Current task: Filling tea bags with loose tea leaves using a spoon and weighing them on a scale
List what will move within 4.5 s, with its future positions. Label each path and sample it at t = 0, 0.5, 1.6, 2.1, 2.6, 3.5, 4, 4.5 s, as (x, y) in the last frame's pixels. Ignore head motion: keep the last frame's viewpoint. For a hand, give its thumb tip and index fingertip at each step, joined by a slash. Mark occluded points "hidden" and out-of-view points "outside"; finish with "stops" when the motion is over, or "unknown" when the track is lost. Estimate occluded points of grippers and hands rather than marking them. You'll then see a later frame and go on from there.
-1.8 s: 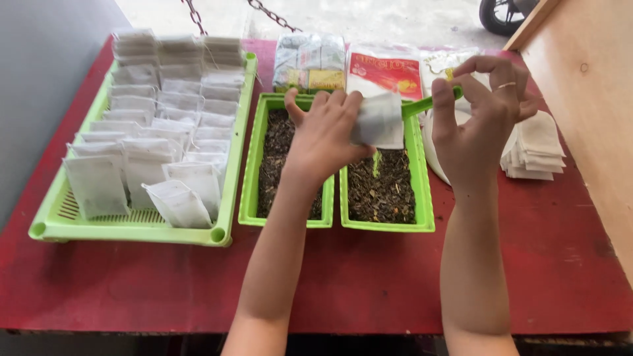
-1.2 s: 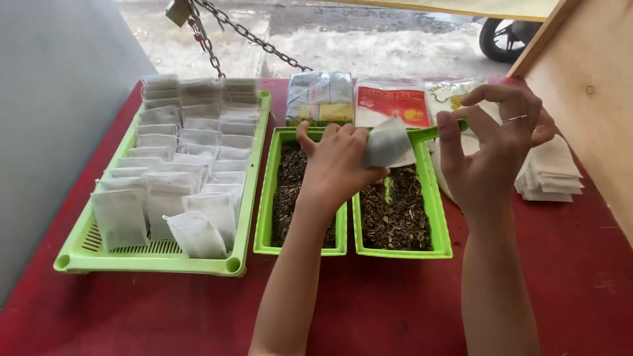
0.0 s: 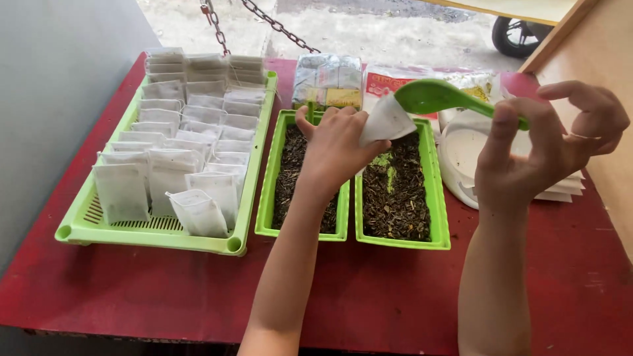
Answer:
green plastic spoon: (458, 99) (429, 164) (410, 178) stops
white drawstring tea bag: (387, 121) (376, 115) (394, 117) (398, 122) (395, 122) (406, 106) (418, 91) (410, 102)
left hand: (391, 144)/(367, 136) (371, 131)/(358, 137) (384, 140)/(374, 124) (389, 145)/(372, 128) (390, 127)/(387, 118) (396, 149)/(387, 132) (380, 134)/(380, 128) (399, 147)/(397, 124)
right hand: (512, 102)/(504, 107) (444, 133)/(451, 134) (398, 132)/(412, 136) (422, 116)/(427, 114) (401, 136)/(409, 107) (420, 121)/(420, 120) (420, 131)/(425, 117) (409, 135)/(414, 126)

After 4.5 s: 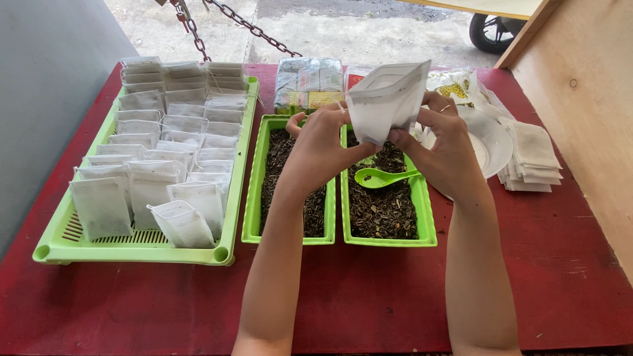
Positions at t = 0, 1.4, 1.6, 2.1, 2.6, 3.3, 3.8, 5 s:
white drawstring tea bag: (386, 103) (400, 143) (392, 144) (401, 130) (403, 130) (373, 138) (377, 146) (385, 141)
left hand: (378, 147)/(375, 125) (371, 131)/(384, 122) (364, 144)/(374, 136) (384, 157)/(379, 145) (389, 170)/(380, 139) (366, 131)/(367, 131) (372, 135)/(370, 132) (385, 131)/(348, 88)
right hand: (387, 135)/(391, 125) (392, 137)/(393, 123) (384, 149)/(387, 124) (390, 129)/(392, 124) (392, 136)/(392, 118) (389, 131)/(389, 115) (386, 134)/(388, 126) (395, 128)/(399, 120)

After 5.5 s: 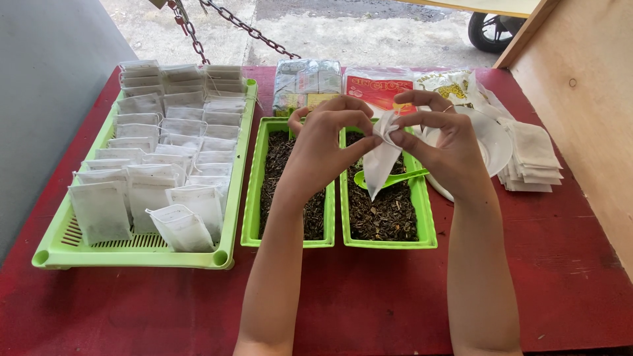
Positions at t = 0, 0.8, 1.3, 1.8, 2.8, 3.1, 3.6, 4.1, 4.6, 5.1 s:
green plastic spoon: (392, 179) (392, 179) (392, 179) (392, 179) (392, 179) (393, 165) (402, 171) (386, 179) (417, 157) (451, 122)
white drawstring tea bag: (381, 153) (376, 148) (370, 155) (378, 140) (367, 122) (369, 123) (369, 124) (368, 126) (367, 141) (368, 154)
left hand: (382, 141)/(375, 140) (377, 140)/(374, 114) (369, 128)/(366, 133) (384, 186)/(374, 147) (356, 169)/(343, 137) (357, 169)/(346, 133) (358, 171)/(346, 138) (357, 170)/(346, 138) (348, 179)/(336, 163) (350, 190)/(339, 173)
right hand: (388, 139)/(391, 129) (390, 135)/(394, 127) (390, 135)/(393, 128) (405, 129)/(411, 121) (416, 181)/(414, 178) (405, 164)/(411, 158) (411, 159)/(413, 157) (389, 172)/(392, 170) (429, 137)/(434, 128) (484, 105)/(483, 107)

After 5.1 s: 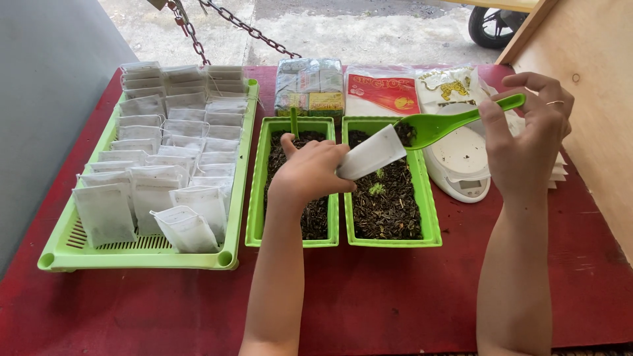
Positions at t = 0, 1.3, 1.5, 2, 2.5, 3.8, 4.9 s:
green plastic spoon: (455, 120) (456, 104) (405, 152) (401, 177) (398, 185) stops
white drawstring tea bag: (372, 152) (357, 130) (360, 122) (371, 123) (396, 113) (410, 101) (401, 123)
left hand: (354, 189)/(343, 172) (345, 165)/(328, 159) (352, 164)/(337, 143) (363, 165)/(348, 141) (379, 157)/(366, 135) (380, 146)/(372, 140) (388, 139)/(387, 139)
right hand: (489, 102)/(487, 104) (491, 91)/(491, 96) (419, 140)/(424, 138) (416, 163)/(417, 161) (391, 136)/(405, 123) (396, 142)/(400, 124) (385, 139)/(390, 132)

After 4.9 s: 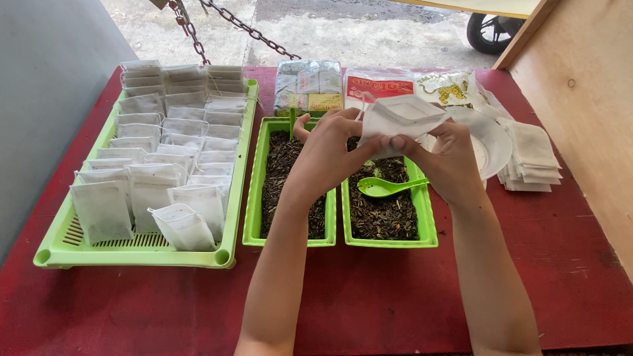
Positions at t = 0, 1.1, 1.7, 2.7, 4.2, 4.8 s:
white drawstring tea bag: (399, 124) (379, 137) (440, 120) (470, 123) (465, 124) (470, 130)
left hand: (386, 139)/(384, 139) (356, 129)/(355, 129) (419, 115)/(418, 116) (451, 117)/(445, 98) (453, 113)/(446, 102) (458, 105)/(458, 105)
right hand: (382, 139)/(387, 132) (398, 134)/(400, 133) (465, 116)/(471, 115) (510, 128)/(512, 126) (492, 119)/(497, 112) (497, 118)/(500, 115)

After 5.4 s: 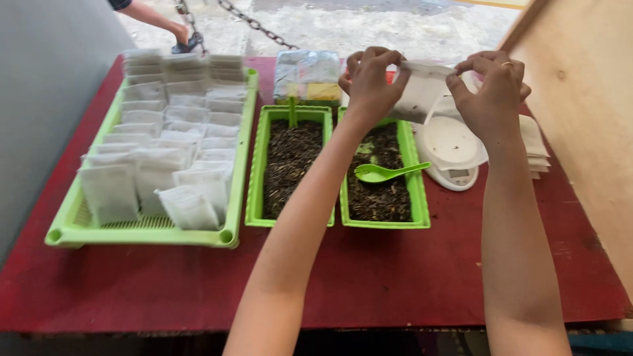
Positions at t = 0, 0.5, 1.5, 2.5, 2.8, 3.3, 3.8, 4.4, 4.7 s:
white drawstring tea bag: (419, 92) (233, 112) (150, 195) (141, 196) stops
white drawstring tea bag: (531, 137) (531, 137) (531, 137) (531, 137) (531, 137) (519, 126) (533, 112) (362, 90) (345, 102)
left hand: (405, 68)/(402, 67) (208, 94)/(204, 90) (101, 176)/(115, 159) (431, 101)/(434, 97) (500, 121)/(498, 121) (504, 146)/(507, 145) (510, 120)/(505, 89) (351, 75)/(362, 86) (346, 97)/(348, 95)
right hand: (447, 78)/(453, 74) (256, 96)/(256, 89) (176, 168)/(174, 166) (450, 99)/(449, 97) (516, 129)/(517, 123) (506, 151)/(502, 147) (535, 118)/(552, 114) (358, 102)/(356, 104) (369, 95)/(372, 78)

